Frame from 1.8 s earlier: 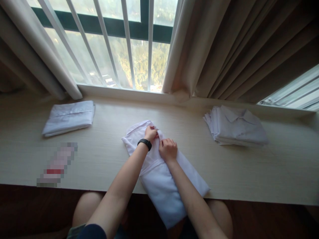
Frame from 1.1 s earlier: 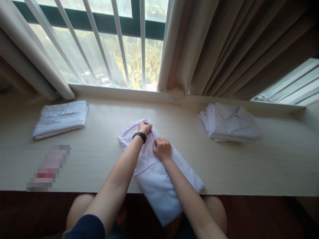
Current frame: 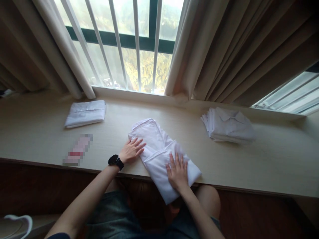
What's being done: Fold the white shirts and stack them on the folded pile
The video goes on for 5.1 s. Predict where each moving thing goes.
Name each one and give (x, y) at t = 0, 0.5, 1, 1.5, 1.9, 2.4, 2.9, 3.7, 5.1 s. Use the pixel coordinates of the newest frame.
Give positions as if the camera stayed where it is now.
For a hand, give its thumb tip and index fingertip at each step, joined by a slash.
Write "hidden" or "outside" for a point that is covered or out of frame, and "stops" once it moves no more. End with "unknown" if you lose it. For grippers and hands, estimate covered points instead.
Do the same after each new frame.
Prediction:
white collared shirt: (162, 157) (154, 152) (155, 153) (155, 153) (155, 153) (155, 153) (155, 153) (154, 153) (157, 155)
left hand: (143, 149)/(147, 143) (141, 167)/(142, 159) (143, 159)/(146, 148) (153, 145)/(153, 137) (135, 142)/(133, 135) (151, 167)/(155, 158) (152, 167)/(155, 158) (115, 169)/(104, 163) (126, 161)/(121, 162)
right hand: (168, 166)/(171, 155) (165, 150)/(163, 141) (159, 154)/(159, 145) (161, 153)/(161, 145) (161, 153)/(161, 145) (157, 175)/(158, 158) (160, 165)/(157, 157) (156, 160)/(157, 150) (165, 159)/(165, 150)

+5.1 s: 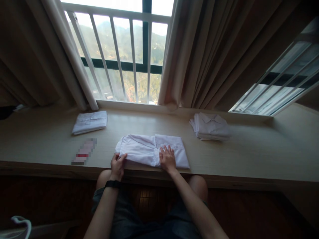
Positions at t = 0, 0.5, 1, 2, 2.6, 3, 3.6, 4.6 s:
white collared shirt: (153, 151) (171, 141) (173, 149) (163, 160) (161, 160) (161, 160) (161, 160) (163, 159)
left hand: (127, 154)/(123, 156) (179, 151)/(180, 149) (171, 153)/(173, 148) (151, 149)/(149, 145) (149, 144)/(149, 145) (156, 145)/(161, 142) (151, 144)/(151, 143) (154, 143)/(151, 143)

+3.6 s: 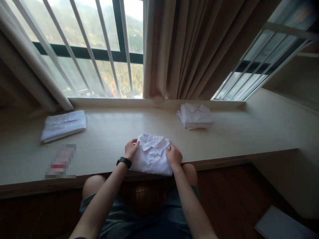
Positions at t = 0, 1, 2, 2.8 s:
left hand: (139, 142)/(139, 141) (142, 140)/(140, 141) (151, 150)/(151, 140) (153, 157)/(153, 147)
right hand: (169, 148)/(169, 148) (170, 143)/(171, 145) (159, 147)/(161, 140) (154, 154)/(154, 146)

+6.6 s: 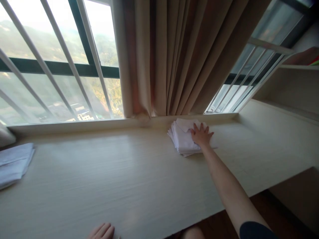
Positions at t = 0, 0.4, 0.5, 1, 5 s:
white collared shirt: (11, 164) (11, 164) (11, 164) outside (163, 204)
right hand: (191, 130)/(194, 125) (203, 135)/(205, 130) (186, 150)/(186, 147) (158, 173)/(157, 172) (161, 200)/(156, 192)

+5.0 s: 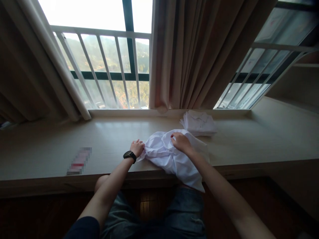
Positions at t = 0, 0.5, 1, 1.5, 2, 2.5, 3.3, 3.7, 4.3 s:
white collared shirt: (173, 154) (180, 149) (156, 128) (164, 150) (154, 137) (149, 81) (153, 143) (154, 143) (159, 179)
left hand: (144, 148)/(146, 147) (148, 118)/(148, 121) (120, 84)/(118, 92) (143, 131)/(140, 134) unknown
right hand: (173, 139)/(171, 137) (146, 145)/(150, 133) (180, 78)/(180, 85) (165, 119)/(170, 106) (188, 119)/(188, 119) (230, 24)/(225, 11) (172, 175)/(167, 181) unknown

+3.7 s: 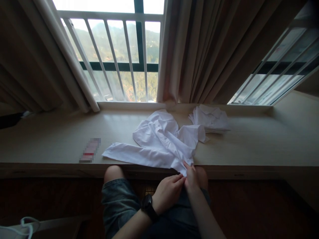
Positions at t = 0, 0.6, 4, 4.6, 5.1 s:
white collared shirt: (162, 138) (169, 177) (166, 86) (155, 142) (154, 144)
left hand: (182, 186)/(188, 179) (167, 158)/(189, 159) (104, 82)/(101, 89) (119, 163)/(122, 162) (117, 166)/(114, 157)

